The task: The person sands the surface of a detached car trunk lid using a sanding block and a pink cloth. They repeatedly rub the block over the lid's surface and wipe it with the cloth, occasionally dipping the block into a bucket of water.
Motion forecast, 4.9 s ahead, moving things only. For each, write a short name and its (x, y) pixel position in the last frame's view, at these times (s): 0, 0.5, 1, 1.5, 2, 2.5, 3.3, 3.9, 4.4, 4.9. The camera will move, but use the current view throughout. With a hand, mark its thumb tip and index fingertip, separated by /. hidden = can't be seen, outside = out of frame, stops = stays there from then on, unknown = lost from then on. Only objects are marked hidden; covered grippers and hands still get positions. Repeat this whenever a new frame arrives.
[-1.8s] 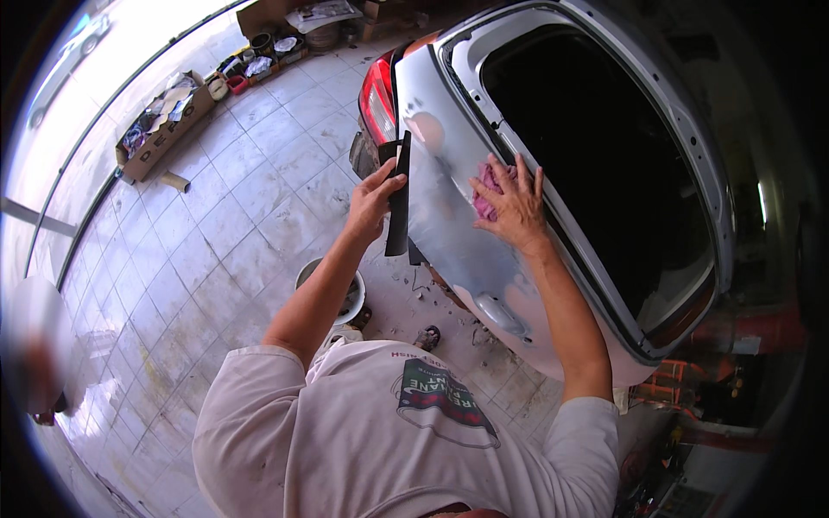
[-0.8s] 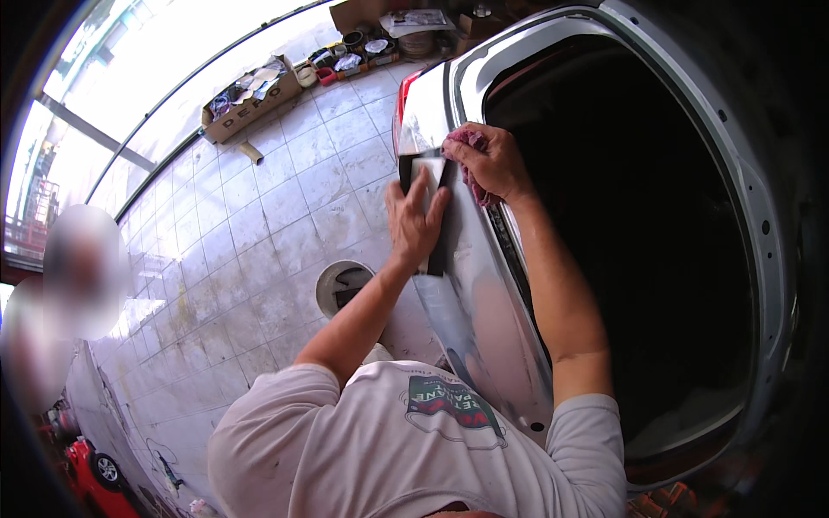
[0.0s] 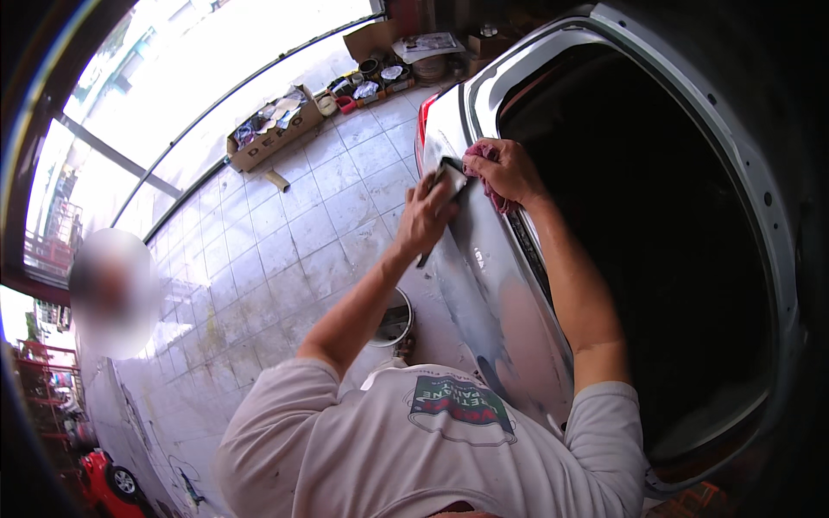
sanding block with black sandpaper: (439, 202) (435, 231) (419, 197) (413, 178) (423, 180) (441, 199) (424, 187) (457, 232) (446, 227) (428, 202)
pink cloth: (492, 176) (482, 169) (477, 166) (477, 170) (490, 168) (500, 171) (488, 171) stops
left hand: (449, 204)/(444, 175) (450, 213)/(436, 186) (431, 198)/(429, 169) (424, 174)/(414, 152) (437, 183)/(428, 163) (452, 204)/(443, 185) (438, 166)/(421, 164) (462, 238)/(452, 209) (449, 234)/(441, 206) (441, 214)/(434, 188)
right hand: (465, 158)/(467, 161) (460, 150)/(462, 153) (450, 149)/(454, 155) (454, 149)/(456, 152) (469, 146)/(468, 156) (481, 148)/(481, 156) (466, 150)/(468, 159) stops

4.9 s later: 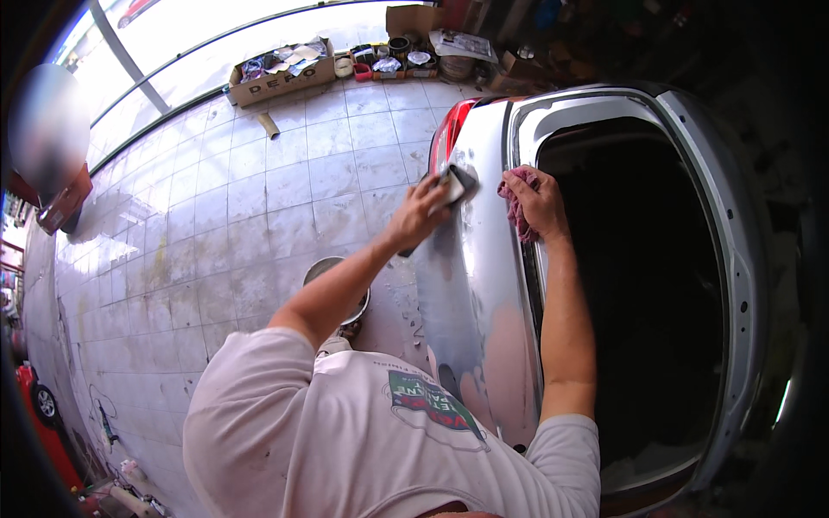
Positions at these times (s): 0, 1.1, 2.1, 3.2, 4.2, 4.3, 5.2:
sanding block with black sandpaper: (440, 203) (454, 204) (451, 182) (472, 209) (450, 163) (445, 162) (446, 171)
pink cloth: (519, 201) (516, 201) (517, 194) (528, 203) (509, 194) stops
left hand: (448, 219)/(451, 192) (475, 187)/(458, 168) (468, 189)/(465, 159) (487, 215)/(478, 193) (468, 133)/(455, 128) (464, 134)/(450, 125) (462, 162)/(460, 140)

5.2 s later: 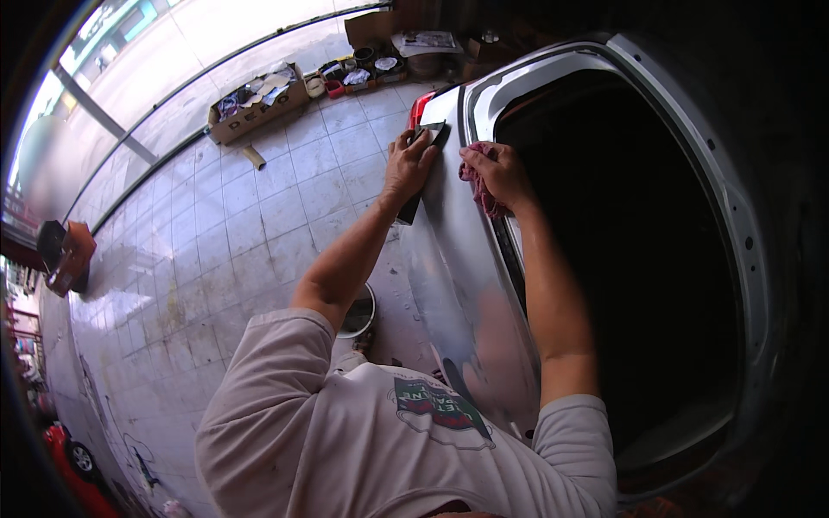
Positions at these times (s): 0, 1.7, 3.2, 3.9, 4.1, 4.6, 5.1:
sanding block with black sandpaper: (420, 168) (439, 223) (425, 182) (428, 235) (410, 174) (426, 180) (435, 218)
pink cloth: (481, 177) (500, 189) (483, 182) (477, 183) (475, 177) (481, 179) (486, 183)
left hand: (434, 157)/(428, 136) (452, 201)/(438, 182) (432, 143)/(424, 135) (441, 214)/(439, 190) (426, 158)/(421, 141) (439, 151)/(431, 137) (450, 190)/(441, 172)
right hand: (463, 148)/(465, 162) (485, 160)/(486, 175) (464, 157)/(468, 171) (461, 155)/(467, 169) (457, 152)/(460, 168) (461, 152)/(466, 167) (466, 156)/(469, 165)

